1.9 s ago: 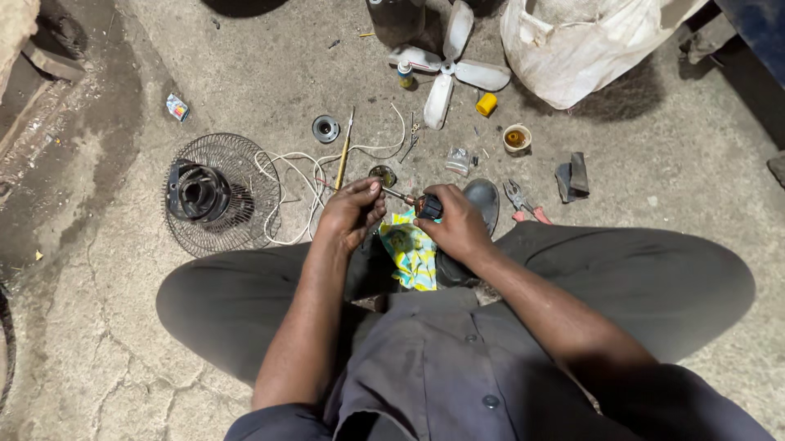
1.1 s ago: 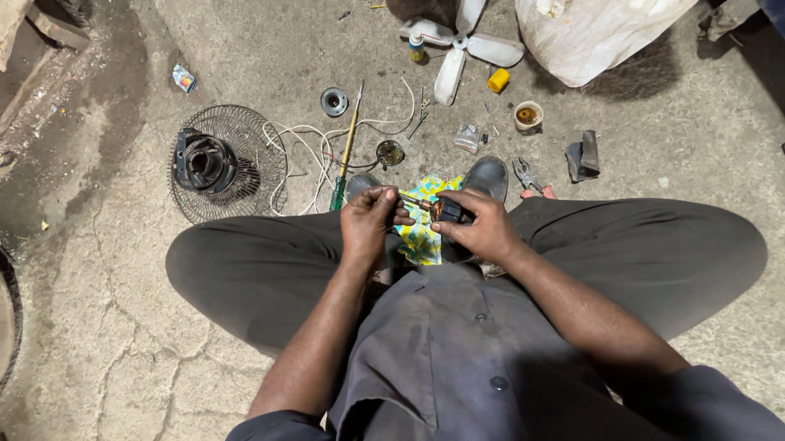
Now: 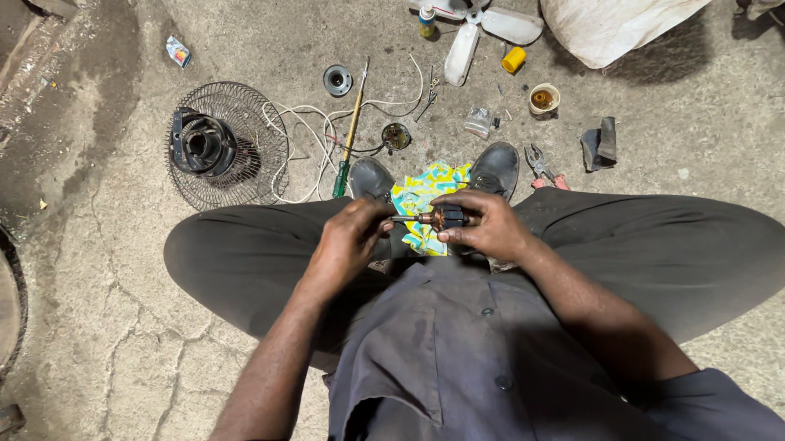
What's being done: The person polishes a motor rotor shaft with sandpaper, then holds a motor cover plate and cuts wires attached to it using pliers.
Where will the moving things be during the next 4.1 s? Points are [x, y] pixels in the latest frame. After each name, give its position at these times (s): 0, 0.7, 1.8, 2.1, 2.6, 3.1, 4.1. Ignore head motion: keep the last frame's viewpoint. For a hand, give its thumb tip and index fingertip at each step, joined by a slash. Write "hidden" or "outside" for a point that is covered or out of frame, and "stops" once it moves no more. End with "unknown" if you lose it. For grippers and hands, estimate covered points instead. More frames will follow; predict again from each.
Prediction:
motor rotor with steel shaft: [445, 218] [444, 226] [441, 227] [437, 237] [436, 236] [427, 221] [413, 274]
left hand: [391, 225]/[391, 209] [391, 229]/[392, 219] [395, 234]/[398, 220] [402, 255]/[399, 235] [396, 250]/[398, 236] [448, 253]/[406, 195] [419, 293]/[427, 251]
right hand: [439, 240]/[434, 205] [441, 250]/[438, 209] [434, 251]/[433, 209] [430, 265]/[430, 218] [434, 252]/[427, 222] [442, 210]/[422, 214] [464, 277]/[454, 255]

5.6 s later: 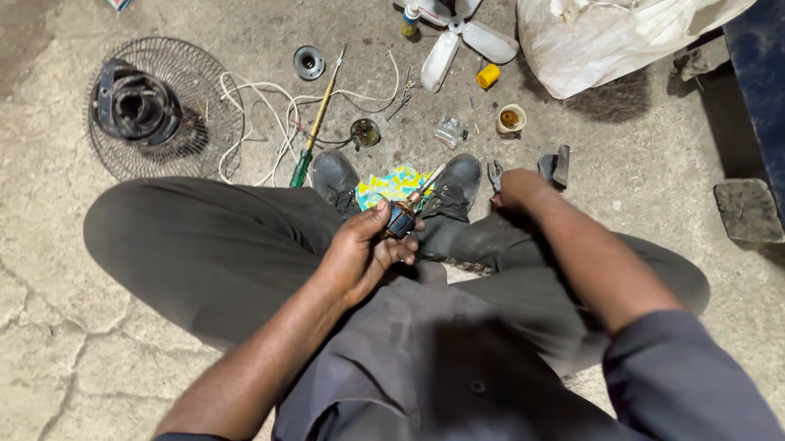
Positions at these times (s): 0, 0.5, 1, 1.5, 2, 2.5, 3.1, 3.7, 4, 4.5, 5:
motor rotor with steel shaft: [402, 218] [391, 187] [386, 196] [386, 202] [392, 215] [393, 216] [389, 211] [387, 214] [390, 209] [392, 211] [393, 201]
red-handled pliers: [497, 181] [496, 180] [511, 124] [451, 198] [451, 196] [453, 205] [435, 199] [431, 200] [460, 176] stops
left hand: [381, 202]/[411, 208] [370, 177]/[394, 175] [369, 186]/[391, 186] [391, 210]/[387, 185] [408, 228]/[383, 195] [414, 232]/[384, 195] [386, 210]/[388, 192] [363, 197]/[394, 209] [364, 191]/[398, 205] [368, 190]/[399, 202] [409, 217]/[385, 182]
right hand: [491, 204]/[508, 194] [486, 211]/[511, 187] [500, 152]/[513, 140] [452, 238]/[442, 207] [467, 233]/[460, 220] [462, 242]/[446, 217] [461, 236]/[444, 195] [458, 230]/[436, 190] [470, 213]/[447, 176] [482, 228]/[466, 179] [463, 236]/[446, 200]

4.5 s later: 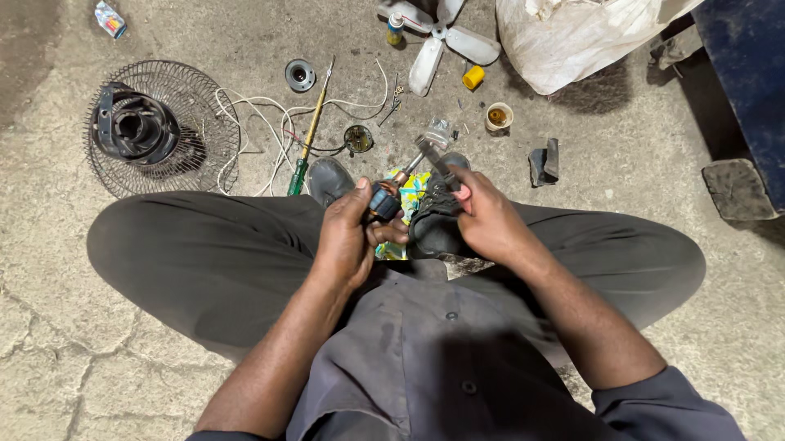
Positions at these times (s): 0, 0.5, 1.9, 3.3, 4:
motor rotor with steel shaft: [385, 201] [385, 190] [398, 190] [397, 188] [394, 175]
red-handled pliers: [443, 169] [447, 170] [437, 181] [439, 176] [503, 188]
left hand: [360, 182]/[391, 193] [402, 204]/[376, 172] [388, 196]/[386, 173] [401, 203]/[387, 174] [372, 167]/[395, 165]
right hand: [472, 212]/[452, 168] [455, 223]/[436, 191] [465, 220]/[443, 182] [472, 208]/[449, 170] [510, 198]/[522, 182]

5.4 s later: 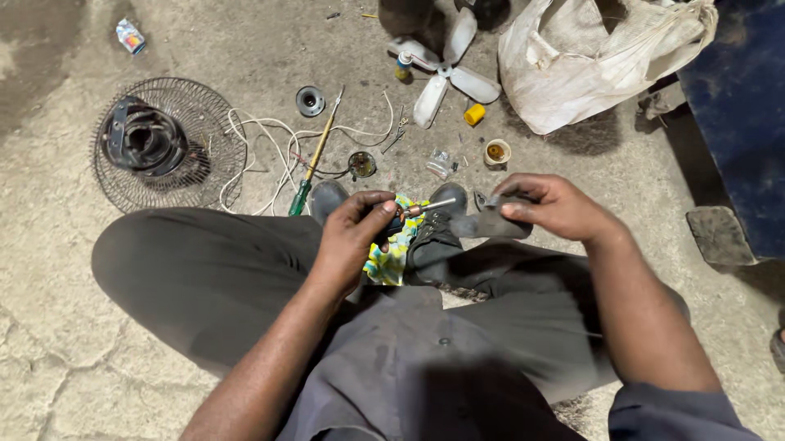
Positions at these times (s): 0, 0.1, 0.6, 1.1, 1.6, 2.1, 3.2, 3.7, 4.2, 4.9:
motor rotor with steel shaft: [397, 216] [400, 227] [409, 243] [415, 242] [419, 236] [422, 237] [425, 239] [425, 245] stops
dark folded sandpaper: [493, 222] [471, 234] [436, 254] [444, 251] [452, 246] [449, 250] [444, 249] hidden hidden hidden
left hand: [390, 204]/[395, 199] [397, 214]/[395, 208] [407, 223]/[404, 225] [419, 224]/[409, 233] [422, 249]/[418, 219] [429, 243]/[417, 223] [434, 247]/[422, 225] [428, 264]/[426, 233] [432, 269]/[422, 232] [425, 231]/[420, 237]
right hand: [504, 212]/[492, 203] [485, 222]/[473, 213] [435, 258]/[426, 226] [451, 247]/[438, 226] [461, 248]/[444, 226] [456, 244]/[444, 228] [444, 247]/[453, 236] [450, 243]/[454, 238] [447, 247]/[446, 234] [449, 247]/[456, 236]

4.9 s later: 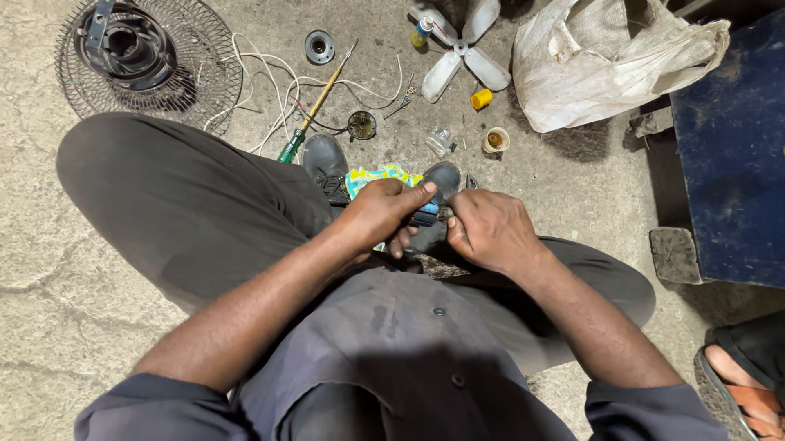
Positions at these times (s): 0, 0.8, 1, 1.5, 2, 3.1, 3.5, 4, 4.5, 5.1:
left hand: [432, 198]/[422, 206] [429, 235]/[440, 206] [436, 212]/[425, 196] [430, 208]/[427, 213] [433, 232]/[430, 200] [427, 237]/[431, 200] [432, 237]/[431, 198] [431, 217]/[428, 189] [427, 224]/[421, 202] [432, 219]/[425, 196]
right hand: [452, 220]/[461, 210] [451, 227]/[454, 213] [446, 226]/[455, 215] [451, 225]/[458, 212] [450, 228]/[452, 213] [450, 227]/[439, 214] [448, 229]/[447, 219] stops

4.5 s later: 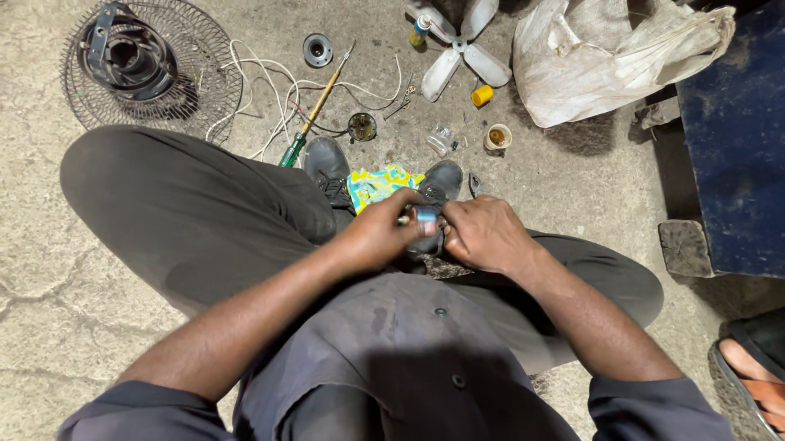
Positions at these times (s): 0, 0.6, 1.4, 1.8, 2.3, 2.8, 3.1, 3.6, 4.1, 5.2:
motor rotor with steel shaft: [424, 217] [428, 218] [426, 222] [424, 225] [425, 226] [425, 225] [424, 229] [426, 231] [422, 226] [424, 239]
dark folded sandpaper: hidden [461, 261] hidden hidden hidden [453, 266] [450, 264] [453, 265] [441, 253] [450, 278]
left hand: [430, 225]/[424, 202] [434, 220]/[427, 196] [435, 222]/[423, 209] [437, 220]/[426, 205] [436, 216]/[424, 198] [435, 243]/[427, 199] [428, 246]/[426, 213] [421, 264]/[431, 217] [437, 214]/[428, 199] [427, 270]/[429, 217]
right hand: [452, 233]/[456, 220] [453, 232]/[450, 220] [453, 235]/[455, 222] [453, 235]/[458, 223] [452, 237]/[456, 225] [453, 236]/[452, 232] [446, 236]/[449, 230] [455, 237]/[451, 234] [452, 243]/[453, 233] [448, 249]/[429, 226]

